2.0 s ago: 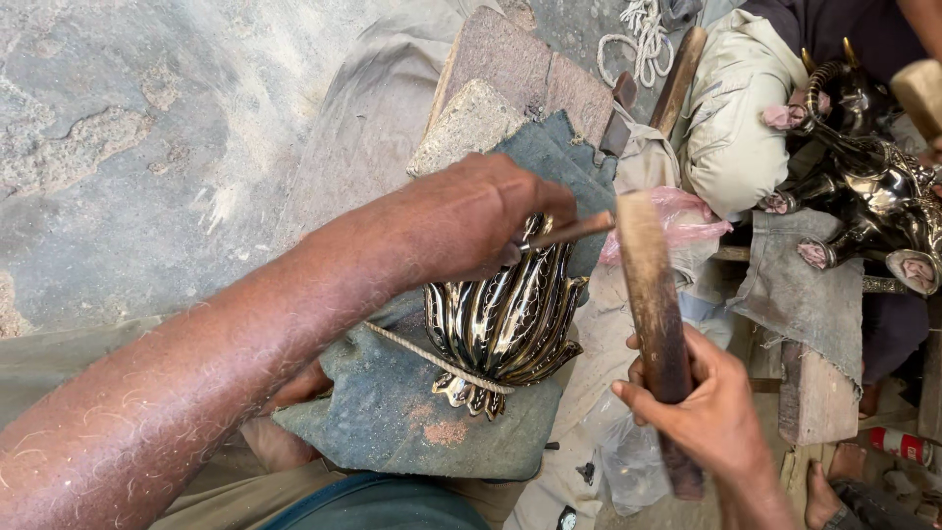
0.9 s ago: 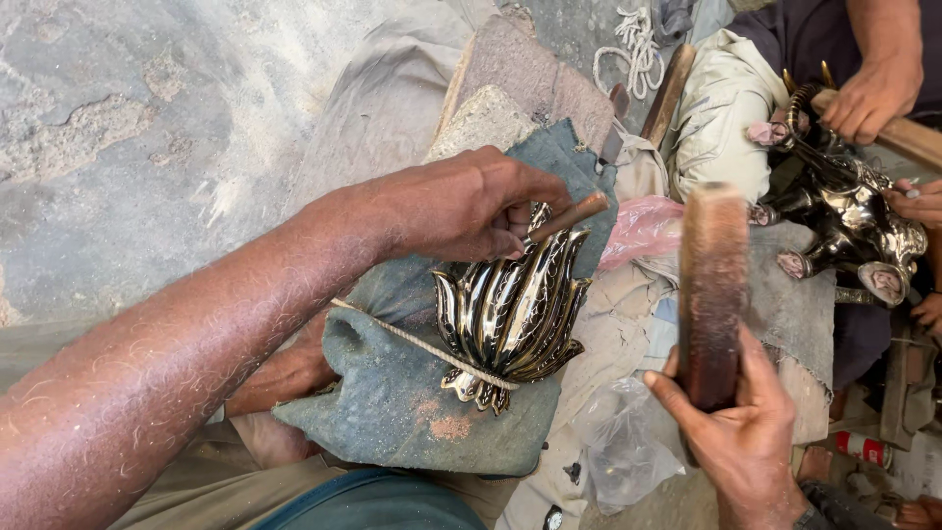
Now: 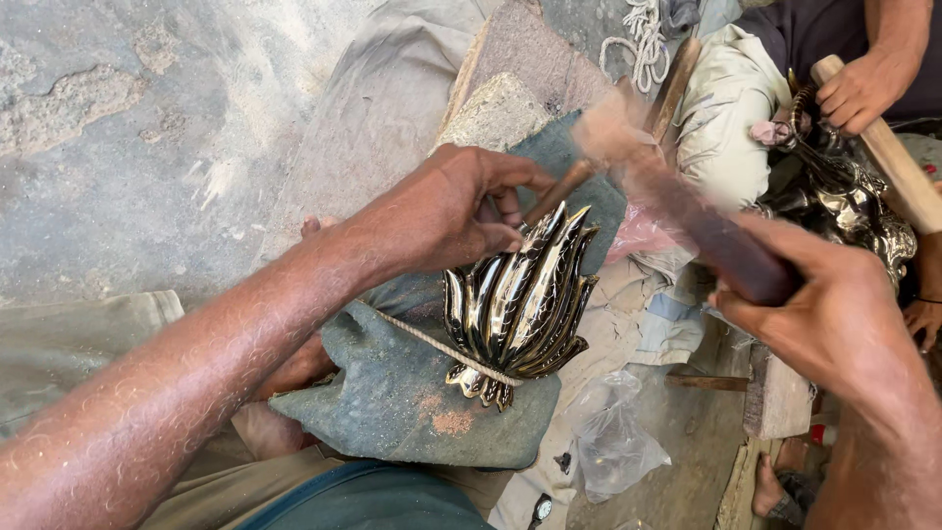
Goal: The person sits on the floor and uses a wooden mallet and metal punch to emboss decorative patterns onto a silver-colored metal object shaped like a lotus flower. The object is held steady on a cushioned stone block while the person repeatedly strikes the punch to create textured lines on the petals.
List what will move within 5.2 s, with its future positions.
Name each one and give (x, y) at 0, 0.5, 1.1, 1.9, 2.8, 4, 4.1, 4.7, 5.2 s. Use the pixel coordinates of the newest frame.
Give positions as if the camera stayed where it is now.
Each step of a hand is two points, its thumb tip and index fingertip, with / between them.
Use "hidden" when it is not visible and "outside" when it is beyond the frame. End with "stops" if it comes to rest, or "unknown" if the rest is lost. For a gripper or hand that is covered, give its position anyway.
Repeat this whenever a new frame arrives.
wooden mallet stick: (699, 221) (630, 137) (807, 182) (726, 338) (754, 316) (702, 81) (658, 126) (723, 16) (792, 113)
metal punch: (556, 194) (504, 174) (554, 206) (576, 258) (564, 239) (512, 171) (508, 165) (496, 180) (534, 164)
left hand: (520, 246)/(557, 190) (490, 237)/(497, 186) (512, 249)/(550, 195) (526, 276)/(574, 256) (509, 269)/(565, 237) (495, 227)/(506, 163) (497, 222)/(510, 161) (494, 234)/(492, 182) (511, 217)/(530, 175)
right hand: (714, 309)/(720, 224) (696, 214)/(676, 133) (747, 192)/(793, 120) (637, 371)/(656, 356) (669, 368)/(714, 336) (714, 195)/(726, 107) (710, 220)/(691, 129) (696, 141)/(724, 54) (684, 200)/(715, 131)

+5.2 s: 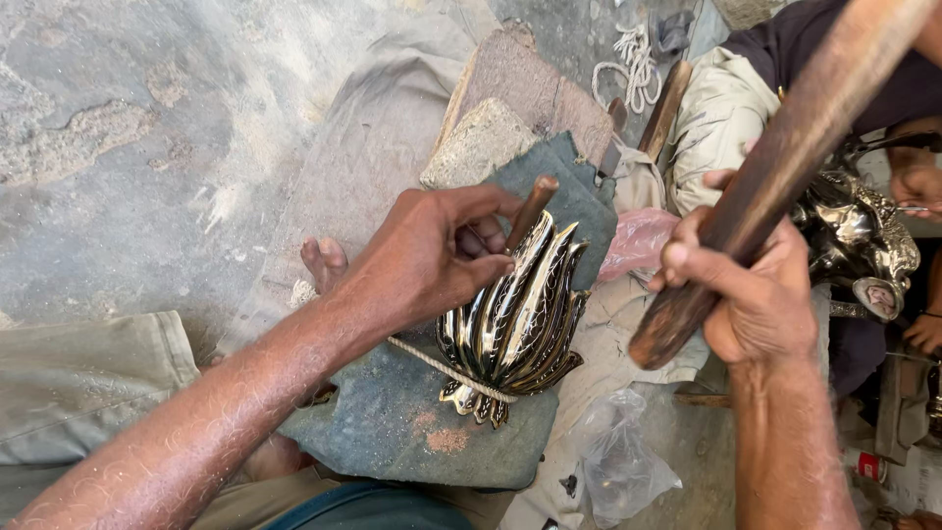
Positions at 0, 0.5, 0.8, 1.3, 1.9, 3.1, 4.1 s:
wooden mallet stick: (780, 169) (697, 173) (644, 231) (671, 327) (799, 416) (747, 215) (789, 123)
metal punch: (528, 215) (537, 212) (546, 225) (565, 282) (560, 313) (529, 237) (483, 221)
left hand: (507, 267)/(525, 225) (506, 263)/(527, 220) (498, 269)/(534, 226) (507, 304)/(561, 265) (510, 311)/(561, 294) (491, 284)/(521, 227) (482, 279)/(477, 233)
right hand: (677, 251)/(706, 182) (641, 258)/(664, 205) (649, 317)/(651, 225) (648, 387)/(686, 327) (682, 405)/(753, 378) (694, 295)/(723, 253) (719, 149)/(756, 109)

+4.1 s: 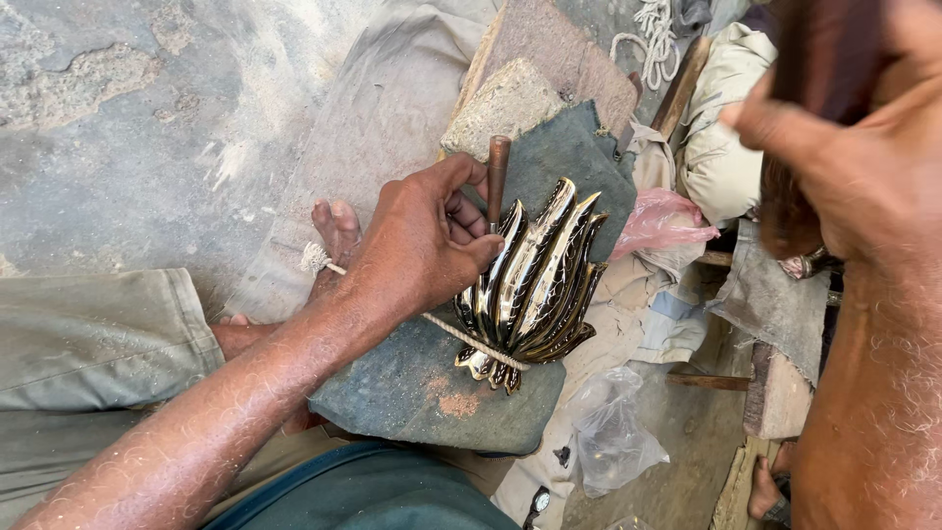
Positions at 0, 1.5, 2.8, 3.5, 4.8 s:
wooden mallet stick: (817, 81) (658, 314) (779, 342) (775, 189) (643, 369)
metal punch: (496, 183) (552, 234) (553, 215) (541, 205) (562, 273)
left hand: (493, 242)/(489, 194) (509, 235)/(559, 214) (501, 258)/(549, 210) (504, 250)/(541, 184) (520, 262)/(574, 255)
right hand: (743, 108)/(783, 66) (626, 372)/(637, 339) (646, 406)/(681, 345) (702, 287)/(736, 237) (595, 402)/(615, 383)

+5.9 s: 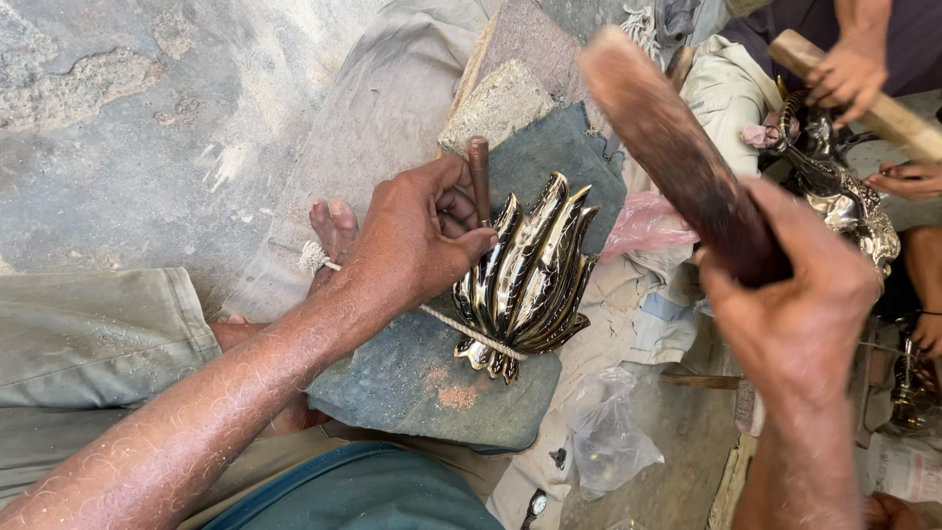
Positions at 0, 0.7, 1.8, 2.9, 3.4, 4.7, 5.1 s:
wooden mallet stick: (695, 174) (658, 47) (699, 318) (684, 354) (727, 337) (520, 380) (511, 396)
metal punch: (480, 183) (459, 193) (555, 221) (543, 246) (557, 237) (439, 493) (476, 463)
left hand: (491, 236)/(471, 214) (489, 244)/(468, 229) (510, 259)/(562, 215) (511, 261)/(564, 236) (511, 259)/(550, 229) outside/(436, 498) (465, 494)/(487, 461)
right hand: (719, 230)/(730, 185) (664, 110)/(619, 17) (646, 375)/(671, 325) (698, 368)/(716, 352) (648, 379)/(675, 346) (493, 391)/(494, 378) (493, 390)/(489, 379)

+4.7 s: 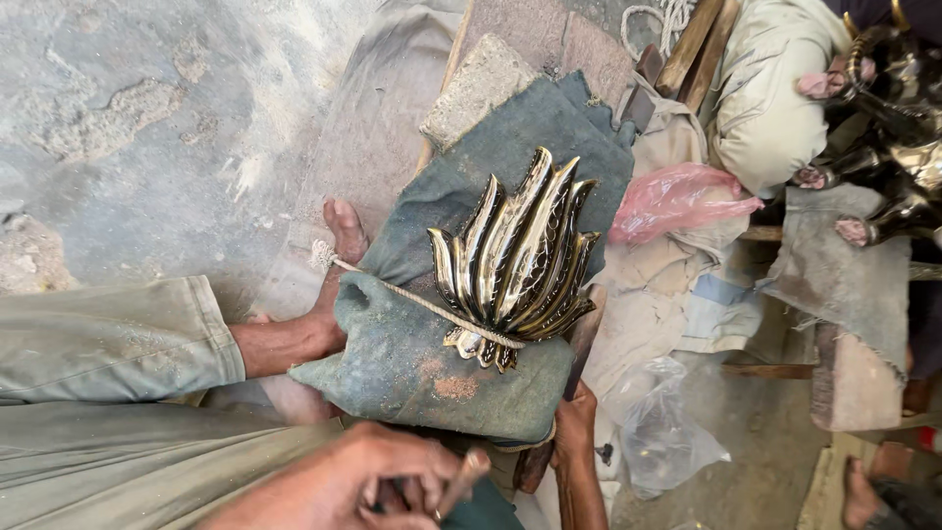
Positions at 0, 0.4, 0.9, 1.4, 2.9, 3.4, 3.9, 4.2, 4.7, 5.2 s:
wooden mallet stick: (568, 375) (562, 394) (560, 397) (570, 401) (747, 221) (639, 329) (766, 348) (791, 327) (750, 273) (782, 366)
metal punch: (459, 486) (493, 455) (389, 374) (470, 191) (520, 216) (545, 283) (541, 257) (539, 256) (531, 244) (537, 259)
left hand: (436, 526)/(457, 491) (482, 487)/(504, 454) (415, 396)/(417, 365) (472, 251)/(480, 213) (491, 264)/(531, 199) (501, 274)/(552, 261) (479, 273)/(548, 241) (482, 282)/(546, 240) (489, 283)/(538, 232) (486, 283)/(553, 241)
right hand: (540, 387)/(541, 374) (537, 386)/(533, 375) (533, 389)/(531, 379) (543, 392)/(542, 379) (666, 312)/(688, 259) (632, 358)/(649, 339) (642, 344)/(669, 341) (666, 325)/(701, 313) (661, 336)/(691, 299) (665, 341)/(703, 325)

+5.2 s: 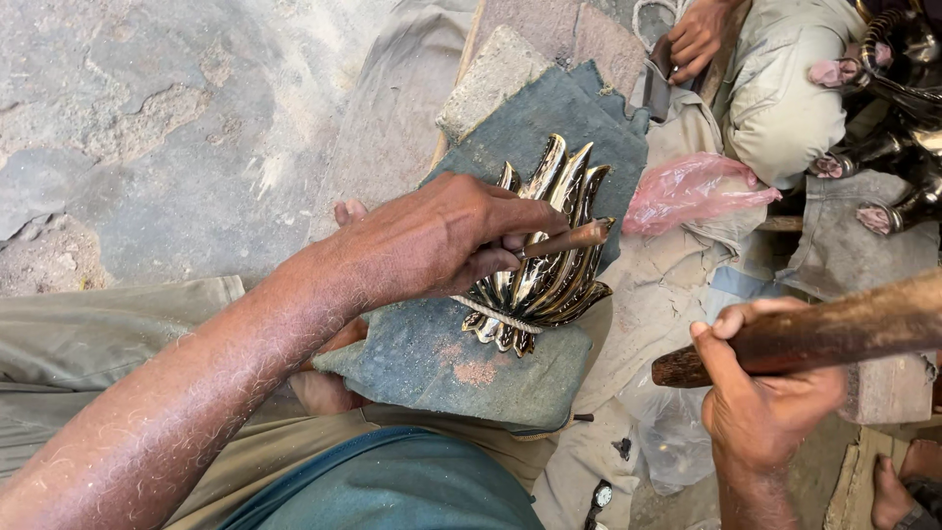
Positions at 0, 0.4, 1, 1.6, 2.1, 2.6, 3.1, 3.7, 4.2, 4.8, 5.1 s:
wooden mallet stick: (817, 336) (722, 299) (763, 421) (586, 386) (546, 441) (545, 499) (571, 445) (590, 405) (663, 393) (645, 378) (620, 375)
metal punch: (562, 241) (550, 246) (411, 306) (479, 359) (452, 378) (451, 370) (423, 260) (634, 276) (639, 318) (629, 331) (633, 322)
metal lotus ornament: (536, 258) (536, 258) (536, 258) (536, 258) (536, 258) (502, 277) (475, 260) (469, 276) stops
thin knotted cord: (489, 312) (489, 312) (489, 312) (489, 312) (489, 312) (431, 315) (383, 243) stops
left hand: (513, 268)/(577, 223) (501, 266)/(537, 236) (415, 350)/(415, 311) (457, 388)/(478, 349) (438, 408)/(455, 371) (401, 396)/(447, 339) (369, 244)/(421, 224) (608, 306)/(628, 282) (613, 326)/(652, 308) (598, 329)/(636, 324) (602, 329)/(639, 312)
right hand: (698, 324)/(738, 306) (697, 330)/(717, 304) (573, 370)/(603, 354) (535, 405)/(543, 388) (528, 435)/(552, 409) (546, 334)/(547, 319) (543, 367)/(548, 345) (577, 437)/(590, 391) (622, 409)/(646, 397) (640, 412)/(664, 386) (628, 406)/(650, 380)

